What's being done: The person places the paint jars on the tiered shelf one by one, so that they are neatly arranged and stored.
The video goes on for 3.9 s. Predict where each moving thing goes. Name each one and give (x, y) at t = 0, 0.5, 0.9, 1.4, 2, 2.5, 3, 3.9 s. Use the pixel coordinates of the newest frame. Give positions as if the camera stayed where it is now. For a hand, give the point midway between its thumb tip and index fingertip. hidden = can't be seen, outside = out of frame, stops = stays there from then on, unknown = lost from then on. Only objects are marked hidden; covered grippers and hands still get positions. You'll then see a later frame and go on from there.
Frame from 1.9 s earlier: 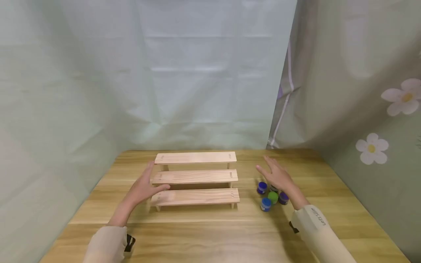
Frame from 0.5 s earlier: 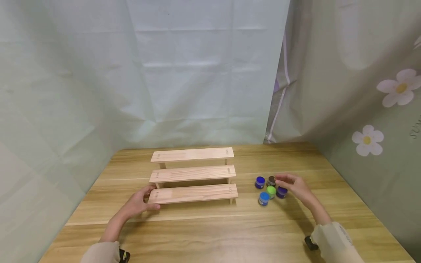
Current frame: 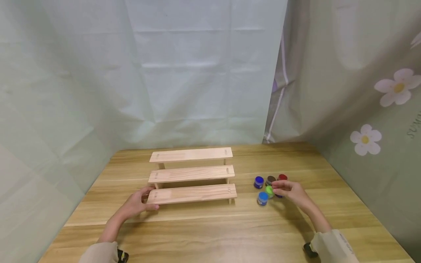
green paint jar: (269, 191) (269, 191) (269, 191) (268, 191) (268, 190) (268, 191) (269, 186) (219, 158)
purple paint jar: (280, 194) hidden hidden hidden (280, 181) (280, 181) hidden hidden
right hand: (266, 187) (268, 191) (268, 190) (264, 189) (260, 190) (260, 191) (262, 185) (211, 156)

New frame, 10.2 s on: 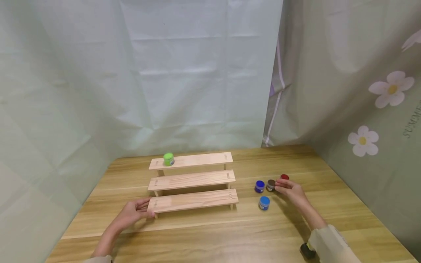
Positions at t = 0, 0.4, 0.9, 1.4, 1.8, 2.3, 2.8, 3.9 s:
dark brown paint jar: (271, 185) (271, 185) (267, 184) (267, 183) (267, 183) (267, 183) (267, 177) (234, 143)
right hand: (269, 185) (270, 183) (264, 181) (262, 182) (260, 183) (259, 182) (260, 176) (228, 140)

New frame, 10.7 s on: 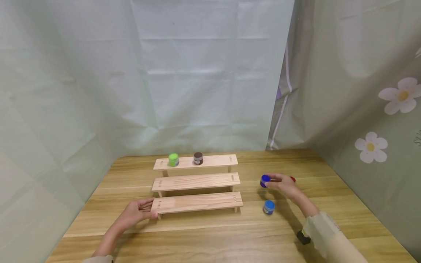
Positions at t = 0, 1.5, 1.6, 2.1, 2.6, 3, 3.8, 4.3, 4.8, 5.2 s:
dark blue paint jar: (265, 180) (219, 155) stops
right hand: (258, 180) (212, 153) (210, 154) (211, 154) (212, 154) (213, 154) (240, 153) (266, 159) (278, 168) (283, 172)

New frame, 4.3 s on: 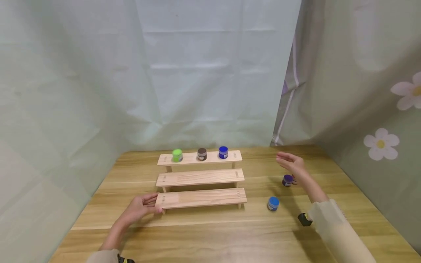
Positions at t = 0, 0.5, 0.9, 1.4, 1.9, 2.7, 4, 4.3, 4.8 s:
red paint jar: (295, 180) (295, 180) (295, 180) (295, 180) (295, 180) (297, 178) (288, 166) (275, 163) (249, 163)
right hand: (271, 156) (283, 165) (288, 169) (294, 172) (291, 176) (289, 177) (281, 162) (268, 160) (241, 160)

